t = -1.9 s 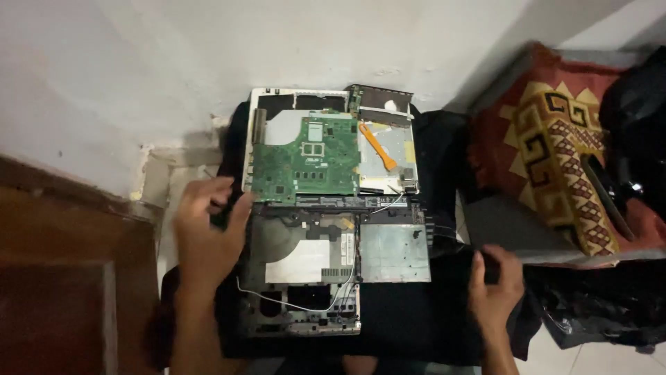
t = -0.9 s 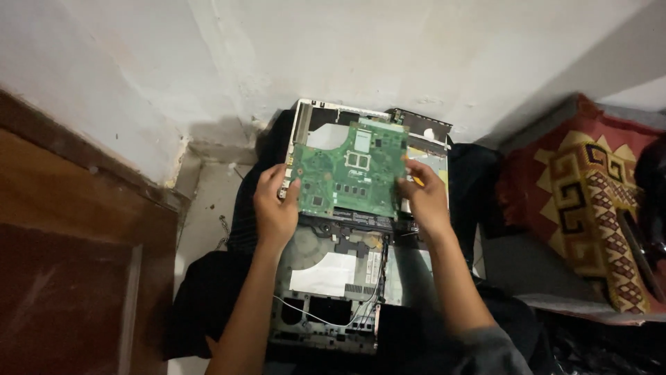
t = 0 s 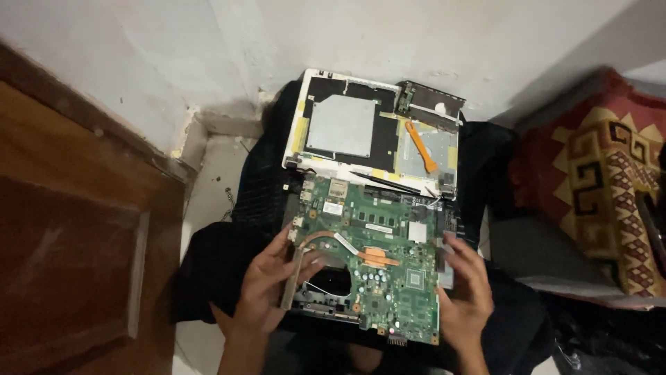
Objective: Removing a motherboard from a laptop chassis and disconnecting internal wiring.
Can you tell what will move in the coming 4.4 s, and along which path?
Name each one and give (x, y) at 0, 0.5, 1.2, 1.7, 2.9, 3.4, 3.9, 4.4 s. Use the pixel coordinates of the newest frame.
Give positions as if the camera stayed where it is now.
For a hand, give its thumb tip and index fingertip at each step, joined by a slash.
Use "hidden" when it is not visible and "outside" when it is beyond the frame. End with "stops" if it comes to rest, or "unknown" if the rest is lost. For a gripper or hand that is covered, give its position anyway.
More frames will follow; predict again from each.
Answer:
green laptop motherboard: (368, 250) (373, 251) (365, 256) (366, 256) (431, 272) (452, 246) (371, 142) (341, 152)
thin white antenna wire: hidden hidden hidden hidden (316, 283) (349, 293) (374, 269) (370, 276)
left hand: (293, 262)/(295, 224) (313, 263)/(307, 230) (310, 259)/(306, 243) (310, 258)/(306, 242) (282, 278)/(278, 255) (283, 285)/(283, 279) (276, 296)/(276, 290) (308, 294)/(313, 284)
right hand: (432, 278)/(443, 255) (425, 287)/(429, 274) (410, 292)/(425, 270) (408, 293)/(426, 268) (474, 317)/(486, 305) (487, 297)/(499, 287) (413, 166)/(418, 158) (388, 162)/(401, 153)

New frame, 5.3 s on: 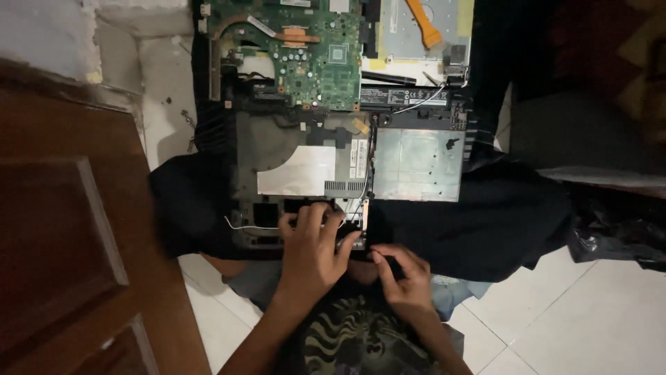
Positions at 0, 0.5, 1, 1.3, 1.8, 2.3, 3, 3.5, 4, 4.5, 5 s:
thin white antenna wire: (360, 200) (363, 203) (360, 198) (369, 191) (372, 179) (373, 182) (375, 185) (373, 189) stops
left hand: (356, 233)/(342, 220) (355, 230)/(353, 233) (349, 232)/(352, 205) (360, 232)/(363, 210) (377, 182)/(369, 167) (373, 175)/(373, 170) (377, 167)/(373, 164) (372, 178)/(371, 172) (378, 171)/(371, 171) (378, 170)/(374, 167) (368, 180)/(370, 178)
right hand: (376, 255)/(373, 251) (377, 254)/(375, 245) (364, 208)/(361, 204) (363, 196)/(356, 207) (370, 201)/(359, 214) (364, 211)/(355, 216) (362, 213)/(357, 223) (369, 216)/(360, 226) (361, 214)/(356, 221) stops

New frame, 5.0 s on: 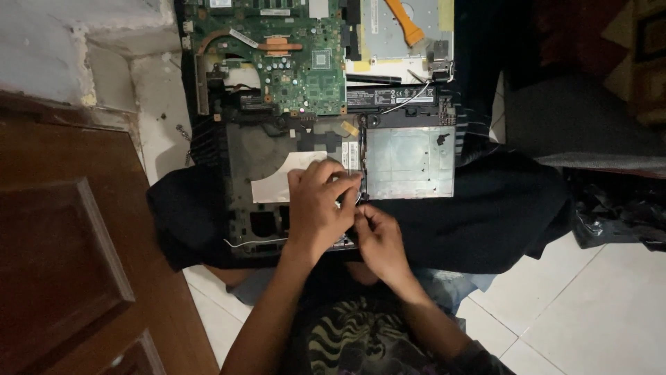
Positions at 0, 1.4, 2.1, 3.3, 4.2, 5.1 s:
thin white antenna wire: (360, 195) (364, 194) (366, 195) (356, 209) (334, 211) (345, 209)
left hand: (357, 184)/(359, 182) (355, 179)/(360, 180) (354, 177)/(359, 177) (350, 255)/(352, 232) (296, 245)/(301, 240) (303, 251)/(311, 248)
right hand: (360, 217)/(349, 225) (364, 205)/(359, 219) (366, 210)/(364, 224) (356, 266)/(353, 260) (351, 210)/(339, 197) (351, 210)/(349, 192)

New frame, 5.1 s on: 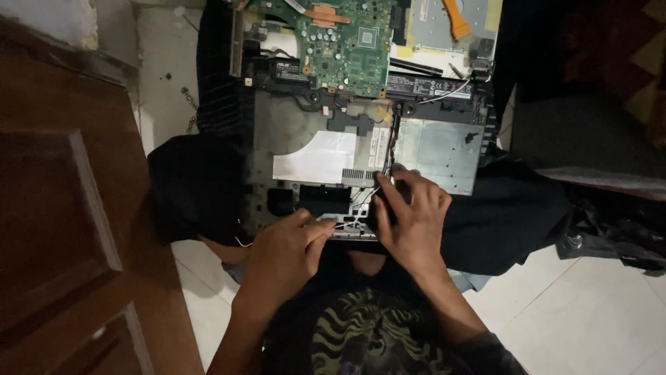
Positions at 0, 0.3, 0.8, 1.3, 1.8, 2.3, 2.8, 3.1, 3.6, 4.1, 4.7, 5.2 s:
left hand: (327, 233)/(334, 231) (331, 232)/(341, 227) (332, 232)/(339, 230) (330, 236)/(337, 232) (345, 240)/(350, 239) (342, 233)/(348, 234) (343, 238)/(354, 237) (348, 240)/(353, 240) (382, 218)/(371, 207) (377, 206)/(373, 199) stops
right hand: (376, 197)/(378, 178) (378, 192)/(380, 174) (383, 186)/(383, 183) (378, 209)/(372, 207) (372, 228)/(372, 225) (369, 230)/(366, 226) (374, 237)/(379, 214) (377, 234)/(379, 213) stops

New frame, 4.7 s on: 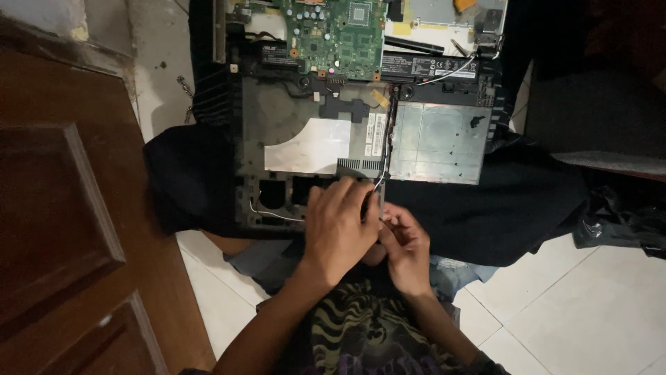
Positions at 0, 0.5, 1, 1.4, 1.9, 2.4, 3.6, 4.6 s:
thin white antenna wire: (378, 182) (380, 182) (381, 185) (385, 180) (385, 180) (388, 177) stops
left hand: (376, 196)/(373, 189) (379, 196)/(371, 191) (375, 195)/(374, 181) (380, 195)/(383, 163) (382, 177)/(383, 154) (386, 186)/(385, 155) (384, 187)/(388, 171) (404, 205)/(410, 183)

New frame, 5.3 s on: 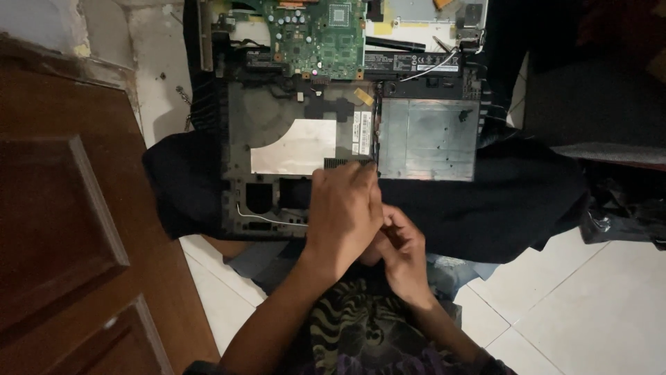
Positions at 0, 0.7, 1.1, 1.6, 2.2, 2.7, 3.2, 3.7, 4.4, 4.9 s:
thin white antenna wire: (376, 171) (371, 182) (365, 188) stops
left hand: (380, 180)/(375, 165) (367, 203)/(366, 192) (365, 209)/(354, 205) (367, 206)/(359, 201) (368, 211)/(355, 203) (366, 218)/(349, 206) (368, 211)/(354, 212) (369, 210)/(368, 188) (367, 226)/(371, 197) (371, 217)/(369, 193)
right hand: (373, 229)/(365, 211) (371, 227)/(367, 213) (370, 226)/(367, 206) (372, 229)/(368, 205) (371, 226)/(368, 206) (367, 227)/(365, 204) (370, 232)/(379, 200) (377, 225)/(377, 170) (372, 211)/(364, 178) (373, 208)/(366, 181)

